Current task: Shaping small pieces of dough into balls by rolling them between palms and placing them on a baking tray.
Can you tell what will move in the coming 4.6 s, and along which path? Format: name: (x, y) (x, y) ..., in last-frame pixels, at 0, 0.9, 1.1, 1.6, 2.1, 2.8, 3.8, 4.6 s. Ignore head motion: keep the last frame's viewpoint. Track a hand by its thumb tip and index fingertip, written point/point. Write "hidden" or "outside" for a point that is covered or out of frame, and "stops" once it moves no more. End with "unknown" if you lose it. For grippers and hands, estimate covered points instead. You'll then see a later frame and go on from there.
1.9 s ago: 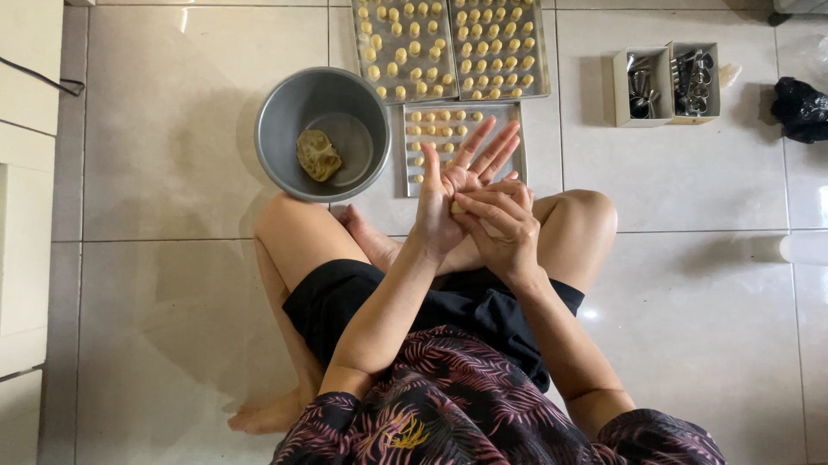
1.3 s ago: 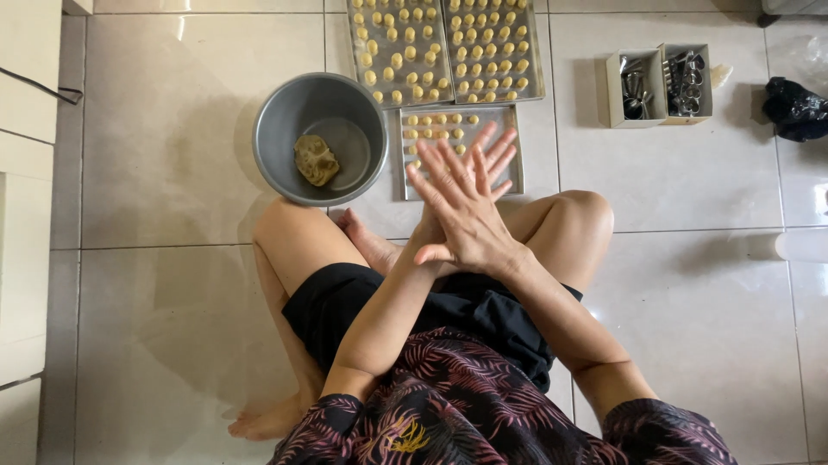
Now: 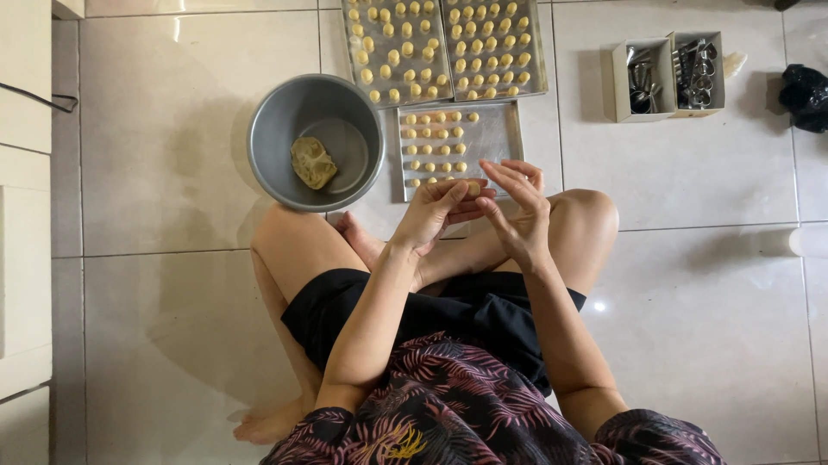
small yellow dough ball: (472, 189) (492, 134) (484, 123) (474, 166) (485, 180) (482, 183) (471, 188) hidden
left hand: (468, 183)/(478, 186) (378, 152)/(411, 148) (364, 156)/(387, 147) (472, 165)/(472, 158) (483, 173)/(486, 176) (480, 181)/(488, 190) (427, 149)/(491, 149) (409, 152)/(454, 125)
right hand: (473, 198)/(481, 166) (489, 138)/(494, 124) (482, 130)/(488, 116) (462, 170)/(472, 154) (470, 196)/(482, 163) (487, 191)/(483, 175) (461, 198)/(473, 183) (410, 261)/(402, 155)

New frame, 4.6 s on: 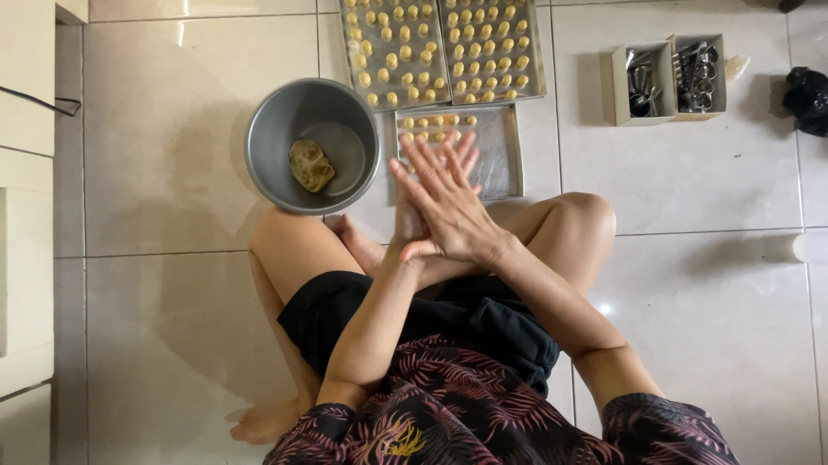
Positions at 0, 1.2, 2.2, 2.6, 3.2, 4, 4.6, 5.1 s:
small yellow dough ball: hidden hidden hidden (436, 204) (503, 137) (467, 135) stops
left hand: (400, 157)/(446, 129) (395, 155)/(453, 131) (386, 189)/(459, 127) (391, 144)/(458, 117) (328, 154)/(371, 126) (264, 181)/(295, 153) (255, 187)/(286, 158) (265, 166)/(270, 150)
right hand: (400, 266)/(392, 161) (396, 287)/(374, 190) (419, 234)/(422, 133) (452, 210)/(453, 187) (500, 138)/(506, 127) (460, 137)/(466, 128) (462, 137)/(467, 121) (471, 125)/(479, 108)

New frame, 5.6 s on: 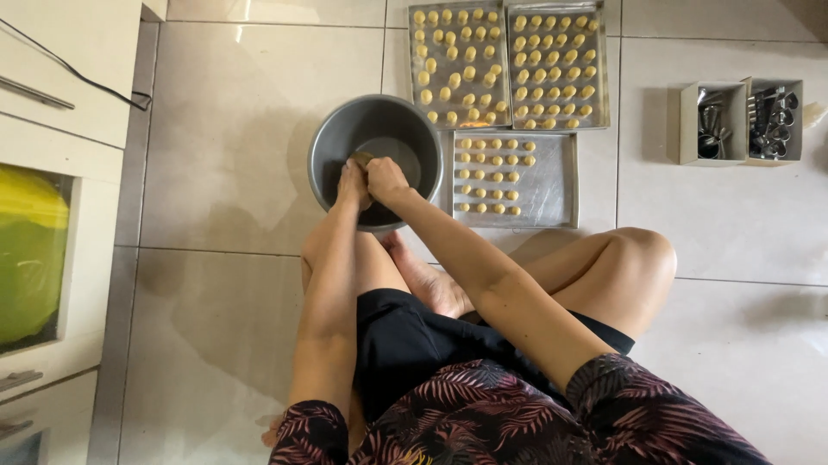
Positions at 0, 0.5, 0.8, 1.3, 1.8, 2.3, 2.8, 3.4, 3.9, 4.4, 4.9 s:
small yellow dough ball: hidden hidden hidden (460, 208) (463, 247) hidden hidden hidden hidden hidden hidden
large lump of dough: (362, 168) (355, 167) (356, 164) (358, 168) (365, 204) stops
left hand: (372, 189)/(361, 169) (360, 177)/(362, 167) (364, 168)/(366, 168) (385, 181)/(369, 164) (450, 207)/(485, 188) (420, 269)/(490, 195) (412, 219)/(484, 193) (418, 215)/(490, 184) (466, 232)/(510, 188) (426, 215)/(503, 196) (440, 229)/(506, 196)
right hand: (372, 183)/(370, 180) (370, 177)/(369, 172) (365, 188)/(367, 186) (471, 209)/(465, 200) (476, 275)/(471, 259) (417, 337)/(414, 215) (445, 331)/(448, 218) (429, 378)/(412, 266) (431, 368)/(414, 254) (452, 313)/(469, 197) (433, 351)/(417, 243)

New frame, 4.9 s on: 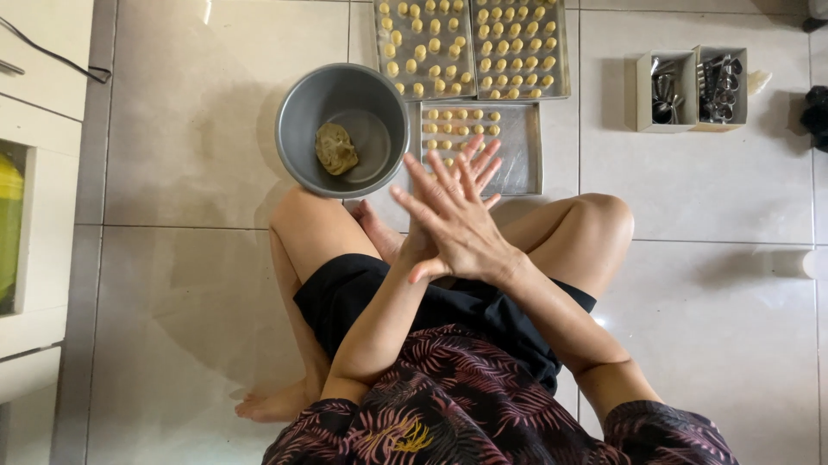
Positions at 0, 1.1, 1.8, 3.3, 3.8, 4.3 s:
left hand: (413, 175)/(476, 140) (417, 170)/(487, 135) (401, 152)/(478, 123) (425, 153)/(492, 133) (420, 151)/(496, 128) (419, 150)/(488, 129)
right hand: (410, 290)/(391, 185) (417, 266)/(413, 152) (496, 199)/(495, 159) (474, 226)/(464, 190) (456, 215)/(459, 198) (450, 218)/(463, 195)

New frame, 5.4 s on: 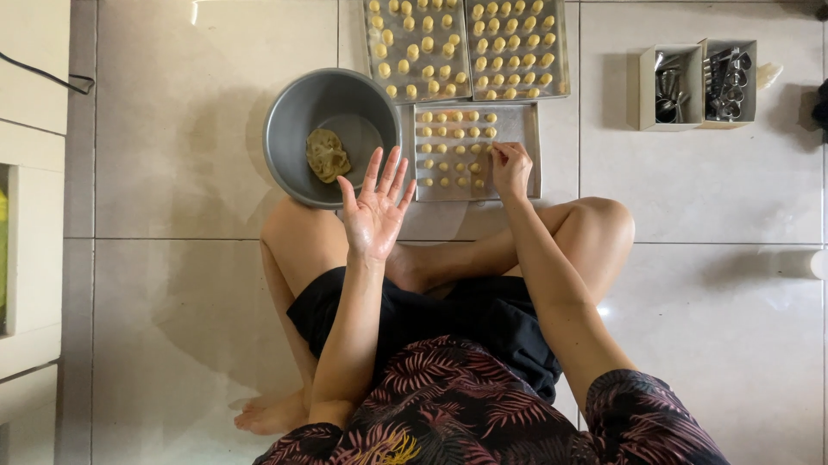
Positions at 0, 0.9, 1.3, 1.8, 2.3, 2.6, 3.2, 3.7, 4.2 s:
large lump of dough: (327, 155) (327, 155) (327, 155) (328, 147) (330, 152) (331, 153) (321, 151) (312, 182) (312, 182)
left hand: (335, 175)/(377, 149) (330, 174)/(371, 147) (289, 165)/(300, 143) (338, 164)/(328, 137) (327, 168)/(326, 156) (326, 170)/(324, 160) (344, 166)/(331, 149) (415, 170)/(441, 145) (393, 172)/(440, 124)
right hand: (491, 151)/(493, 143) (492, 149)/(495, 144) (499, 145)/(516, 130) (334, 148)/(337, 144) (349, 161)/(349, 161) (347, 168)/(344, 167) (429, 175)/(426, 168) (440, 231)/(430, 210) (379, 303)/(363, 170)

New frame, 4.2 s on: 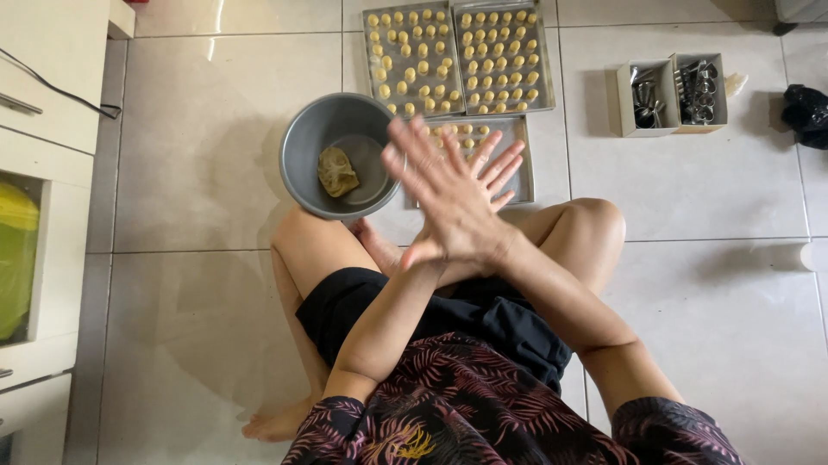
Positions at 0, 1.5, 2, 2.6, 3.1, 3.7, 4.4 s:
left hand: (409, 154)/(449, 113) (416, 146)/(489, 127) (450, 144)/(501, 127) (442, 181)/(521, 118) (421, 183)/(485, 118) (425, 259)/(414, 147) (428, 133)/(495, 113)
right hand: (402, 274)/(383, 150) (493, 208)/(449, 106) (581, 160)/(541, 125) (439, 207)/(457, 111) (449, 213)/(457, 109) (432, 243)/(431, 139) (430, 245)/(422, 140)

